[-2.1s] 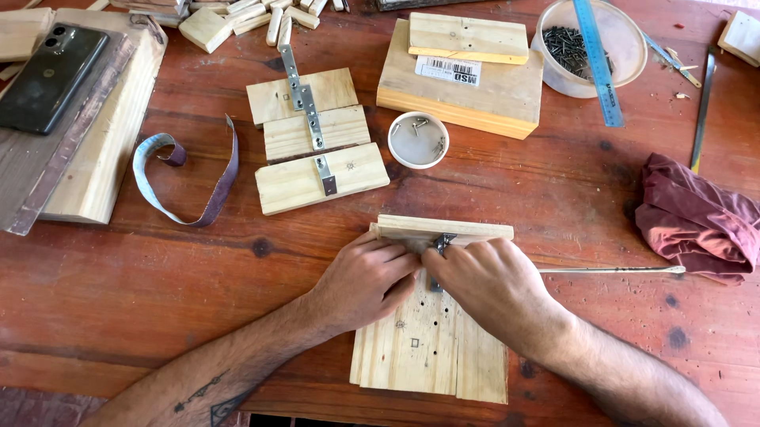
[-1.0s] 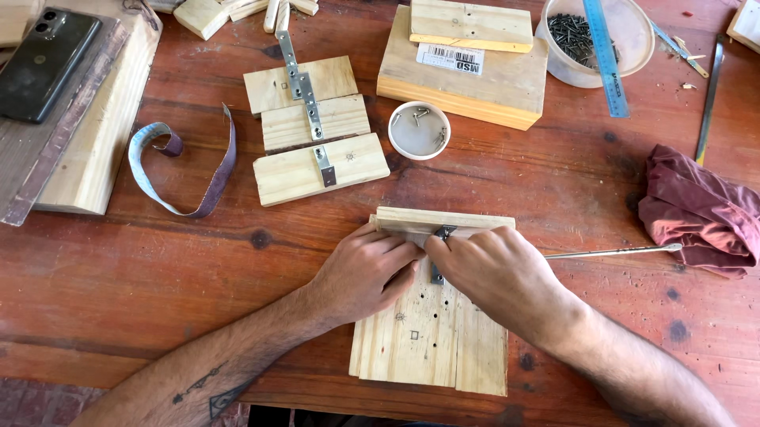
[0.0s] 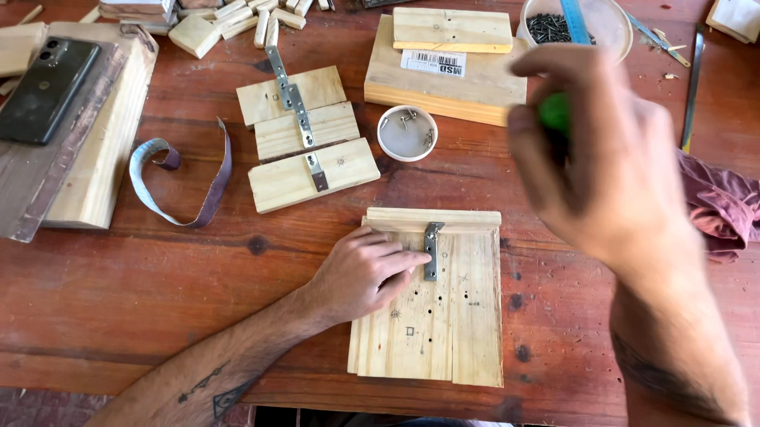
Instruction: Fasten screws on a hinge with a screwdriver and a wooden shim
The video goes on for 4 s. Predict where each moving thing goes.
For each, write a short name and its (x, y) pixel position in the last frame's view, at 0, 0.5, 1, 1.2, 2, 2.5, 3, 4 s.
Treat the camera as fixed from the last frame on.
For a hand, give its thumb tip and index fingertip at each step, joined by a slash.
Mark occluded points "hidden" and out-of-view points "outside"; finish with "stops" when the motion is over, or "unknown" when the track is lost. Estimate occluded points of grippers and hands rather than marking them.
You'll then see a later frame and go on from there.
screwdriver with green and black handle: (555, 125) (487, 257) (468, 261) (458, 257) (458, 267) (469, 255) (470, 265) (470, 263)
right hand: (521, 110)/(521, 75) (589, 225)/(574, 232) (556, 239)/(538, 246) (537, 235)/(506, 243) (509, 289)/(465, 261) (519, 261)/(493, 222) (524, 283)/(496, 235) (516, 283)/(489, 235)

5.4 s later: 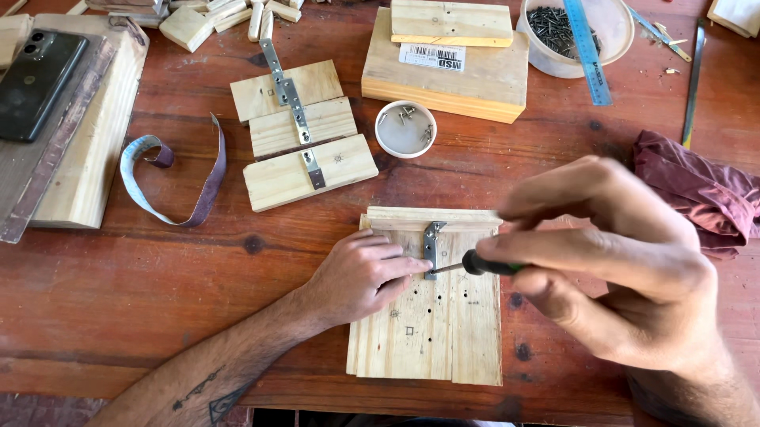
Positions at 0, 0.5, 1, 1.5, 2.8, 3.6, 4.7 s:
screwdriver with green and black handle: (474, 262) (472, 271) (469, 266) (473, 260) (473, 262) (465, 270) (514, 277)
right hand: (535, 272)/(489, 244) (524, 303)/(487, 258) (521, 279)/(487, 254) (533, 266)/(479, 238) (554, 257)/(492, 245) (537, 291)/(480, 267) (478, 271)/(480, 267)

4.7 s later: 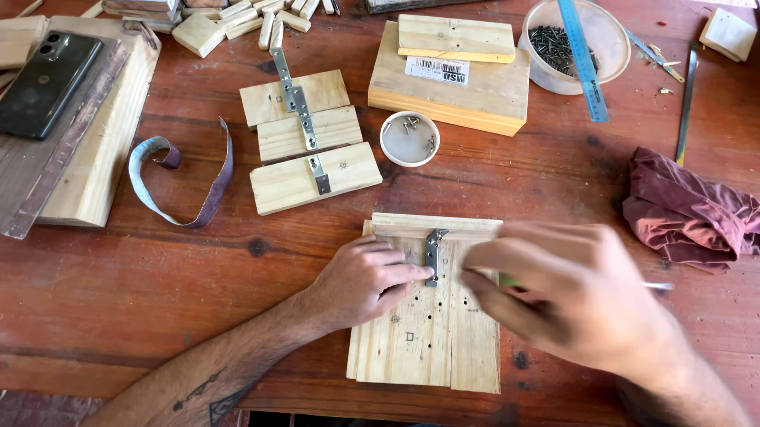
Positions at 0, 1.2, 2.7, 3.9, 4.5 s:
screwdriver with green and black handle: (517, 282) (555, 282) (613, 237) (594, 202) (492, 195)
small wooden block with metal bracket: (437, 225) (438, 226) (436, 224) (436, 218) (417, 210)
left hand: (414, 281)/(432, 271) (413, 277)/(407, 284) (417, 282)/(431, 274) (409, 268)/(424, 269) (408, 259)/(394, 197)
right hand: (481, 276)/(483, 272) (448, 284)/(448, 282) (457, 211)/(465, 208) (450, 225)/(447, 207) (453, 219)/(439, 200)

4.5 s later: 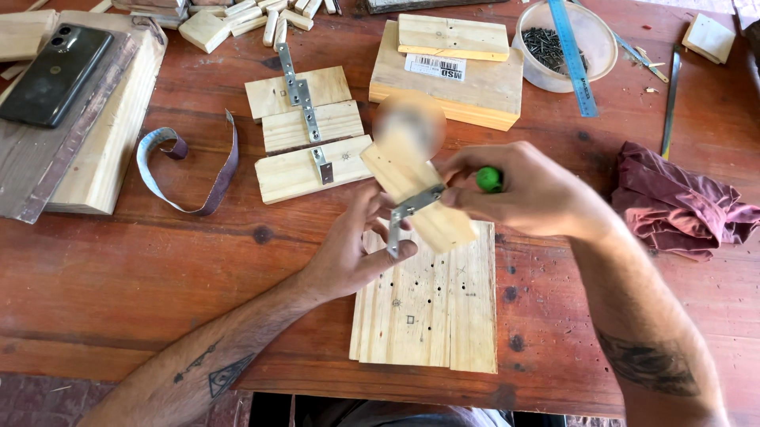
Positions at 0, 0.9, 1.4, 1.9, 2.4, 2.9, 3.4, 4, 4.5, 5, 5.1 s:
screwdriver with green and black handle: (490, 180) (489, 286) (548, 253) (626, 232) (561, 266) (583, 269) (566, 245) (503, 261) (501, 261) (496, 268) (492, 268)
small wooden block with metal bracket: (419, 196) (370, 192) (382, 202) (407, 248) (416, 279) (429, 277) (430, 277) (427, 268) stops
square wooden board with holes: (426, 293) (425, 282) (482, 236) (547, 190) stops
left hand: (411, 243)/(397, 185) (340, 190)/(356, 162) (351, 190)/(373, 169) (397, 233)/(403, 226) (417, 258)/(417, 255) (435, 309)/(427, 248) (434, 305)/(425, 249) (433, 296)/(418, 244) stops
right hand: (453, 204)/(440, 187) (377, 379)/(351, 297) (434, 299)/(410, 241) (516, 248)/(485, 199) (436, 308)/(435, 249) (460, 302)/(455, 253) (569, 235)/(566, 208) (493, 289)/(542, 257) (487, 291)/(541, 263) (478, 299)/(533, 272) (481, 306)/(524, 263)

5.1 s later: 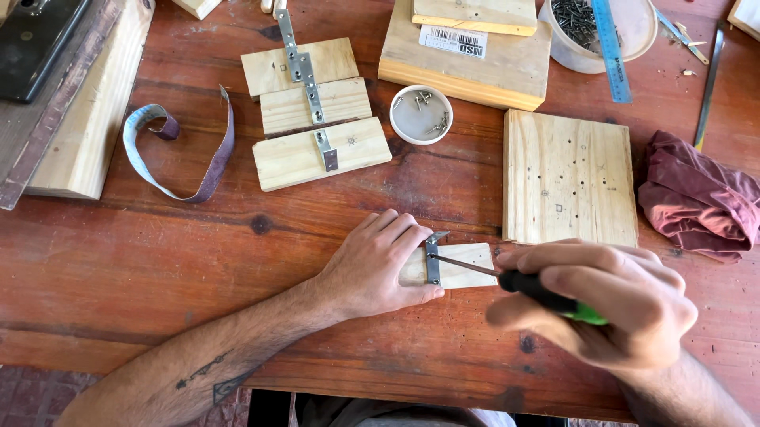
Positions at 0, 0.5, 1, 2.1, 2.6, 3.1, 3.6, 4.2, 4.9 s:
screwdriver with green and black handle: (515, 281) (514, 274) (517, 285) (508, 267) (507, 257) (511, 251) (507, 270) (510, 260) (616, 277)
right hand: (502, 323)/(553, 278) (550, 317)/(547, 255) (558, 337)/(537, 293) (552, 307)/(573, 267) (574, 274)/(566, 240) (586, 271)/(561, 226) (559, 302)/(546, 272) (552, 278)/(552, 233) (460, 271)/(483, 273)

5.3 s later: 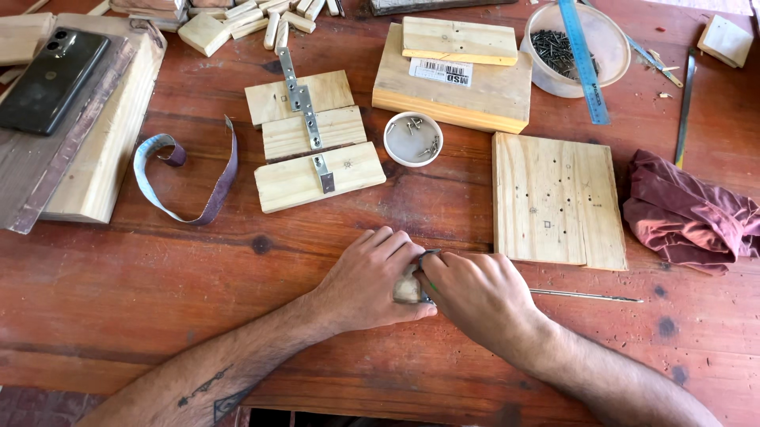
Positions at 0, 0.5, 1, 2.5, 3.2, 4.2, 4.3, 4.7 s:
screwdriver with green and black handle: (541, 292) (583, 279) (584, 194) (462, 275) (454, 285) (474, 296) (470, 300) (481, 287)
small wooden block with metal bracket: (411, 285) (427, 284) (428, 283) (424, 272) stops
left hand: (436, 313)/(417, 262) (434, 315)/(417, 258) (433, 314)/(419, 259) (429, 302)/(413, 246) stops
right hand: (440, 278)/(445, 283) (448, 245)/(448, 249) (452, 128)/(450, 106) (469, 300)/(453, 237) (511, 314)/(471, 294) (527, 336)/(499, 308) (545, 333)/(503, 322) (542, 333)/(519, 303)

